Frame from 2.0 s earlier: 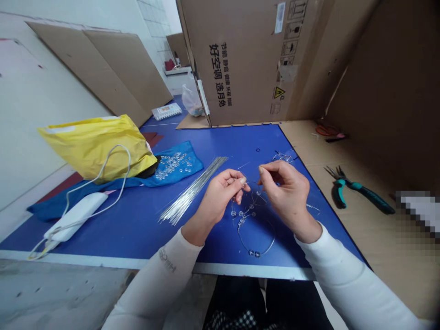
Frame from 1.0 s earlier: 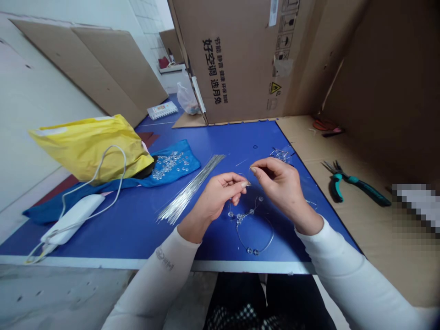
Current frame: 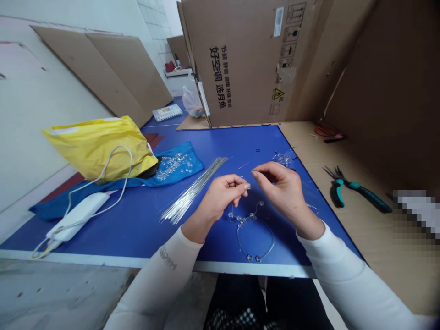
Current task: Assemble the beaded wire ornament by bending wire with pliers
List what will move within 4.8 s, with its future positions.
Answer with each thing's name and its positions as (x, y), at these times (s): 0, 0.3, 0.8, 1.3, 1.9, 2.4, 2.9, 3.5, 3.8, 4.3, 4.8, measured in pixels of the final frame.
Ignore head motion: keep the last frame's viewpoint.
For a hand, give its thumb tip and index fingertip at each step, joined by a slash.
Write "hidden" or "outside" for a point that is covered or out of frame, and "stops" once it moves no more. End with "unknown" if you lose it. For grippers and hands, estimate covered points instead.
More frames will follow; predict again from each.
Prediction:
green-handled needle-nose pliers: (344, 184) (344, 184) (344, 184) (344, 184) (344, 184) (345, 187) (318, 191) (241, 200) (238, 200) (242, 198) (242, 197)
left hand: (252, 185)/(247, 188) (247, 181)/(243, 184) (250, 183)/(245, 187) (250, 185)/(245, 188) (242, 178)/(240, 182) (237, 176)/(235, 180) (236, 175)/(235, 179) (235, 174)/(232, 179) (236, 175)/(235, 179) stops
right hand: (255, 172)/(251, 175) (255, 170)/(250, 168) (249, 171)/(250, 176) (248, 172)/(249, 178) (316, 186)/(322, 176) (332, 190)/(345, 187) unknown

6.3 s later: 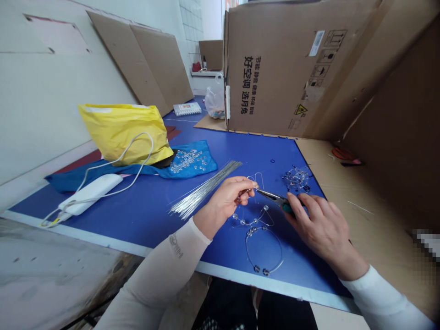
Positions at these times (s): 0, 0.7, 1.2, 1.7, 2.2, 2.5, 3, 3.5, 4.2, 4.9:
green-handled needle-nose pliers: (287, 205) (287, 206) (287, 206) (287, 207) (289, 211) stops
left hand: (257, 184)/(254, 188) (258, 185)/(255, 189) (258, 185)/(255, 188) (257, 186)/(255, 190) (260, 190)/(257, 193) (260, 192)/(259, 195) (259, 187)/(257, 192) (257, 185)/(255, 190) (260, 190)/(259, 193) (262, 191)/(260, 195)
right hand: (286, 208)/(288, 196) (286, 209)/(287, 196) (287, 209)/(288, 197) (286, 210)/(288, 201) (285, 217)/(286, 206) (286, 221)/(286, 209) (284, 220)/(284, 203) (287, 219)/(288, 203) (289, 217)/(291, 205) (288, 217)/(291, 206)

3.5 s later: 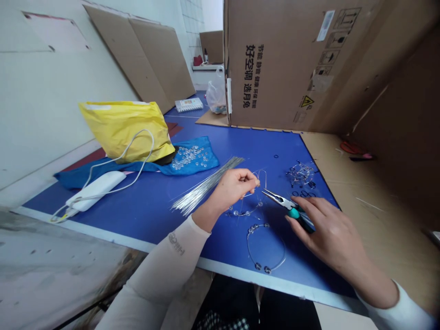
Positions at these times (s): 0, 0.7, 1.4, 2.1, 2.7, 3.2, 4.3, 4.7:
left hand: (259, 182)/(256, 186) (262, 186)/(261, 190) (264, 188)/(262, 191) (263, 190)/(262, 193) (265, 191)/(263, 194) (265, 190)/(268, 191) (261, 191)/(262, 192) (261, 191)/(262, 191)
right hand: (290, 216)/(291, 200) (293, 214)/(295, 202) (291, 214)/(295, 203) (290, 217)/(291, 205) (289, 222)/(287, 211) (294, 220)/(289, 210) (291, 219)/(293, 206) (291, 216)/(296, 201)

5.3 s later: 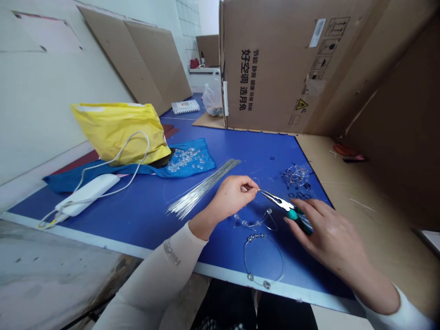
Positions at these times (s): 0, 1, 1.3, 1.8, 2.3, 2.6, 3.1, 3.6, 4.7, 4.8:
right hand: (289, 218)/(291, 202) (285, 212)/(287, 202) (286, 213)/(288, 203) (286, 214)/(288, 204) (290, 218)/(287, 208) (289, 217)/(285, 213) (290, 220)/(285, 221) (293, 220)/(295, 232) (287, 215)/(291, 202) (287, 214)/(291, 202)

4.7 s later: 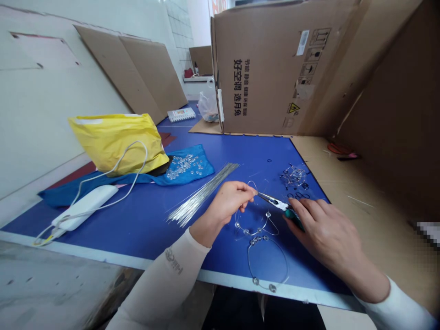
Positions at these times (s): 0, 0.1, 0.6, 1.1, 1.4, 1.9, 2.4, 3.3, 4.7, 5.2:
left hand: (254, 195)/(254, 199) (254, 195)/(254, 200) (252, 196)/(255, 199) (253, 196)/(257, 197) (255, 195)/(257, 199) (257, 194)/(259, 195) (258, 193)/(255, 201) (258, 193)/(256, 197) (260, 186)/(257, 190) (261, 185)/(258, 190)
right hand: (287, 215)/(290, 202) (287, 215)/(290, 203) (287, 215)/(290, 203) (286, 216)/(290, 203) (287, 215)/(290, 203) (288, 216)/(291, 205) (290, 219)/(290, 208) (294, 218)/(290, 206) (280, 219)/(277, 214) (279, 219)/(276, 213)

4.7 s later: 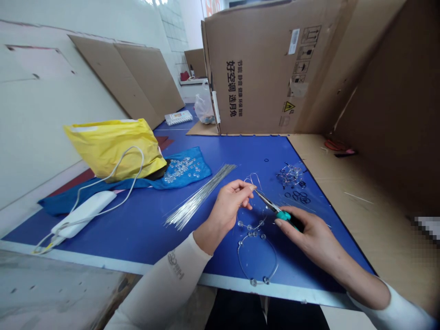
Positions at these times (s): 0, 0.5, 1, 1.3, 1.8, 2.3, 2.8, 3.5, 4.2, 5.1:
left hand: (256, 186)/(253, 190) (257, 186)/(254, 191) (254, 186)/(252, 189) (255, 187)/(252, 194) (253, 185)/(250, 194) (254, 185)/(251, 193) (254, 185)/(251, 195) (255, 186)/(251, 193) (253, 185)/(250, 195) (256, 187)/(250, 199)
right hand: (276, 219)/(274, 214) (276, 219)/(274, 213) (278, 221)/(280, 212) (278, 221)/(281, 211) (279, 220)/(281, 209) (278, 219)/(279, 210) (279, 218)/(283, 208) (278, 218)/(281, 208) (285, 217)/(286, 202) (285, 216)/(286, 205)

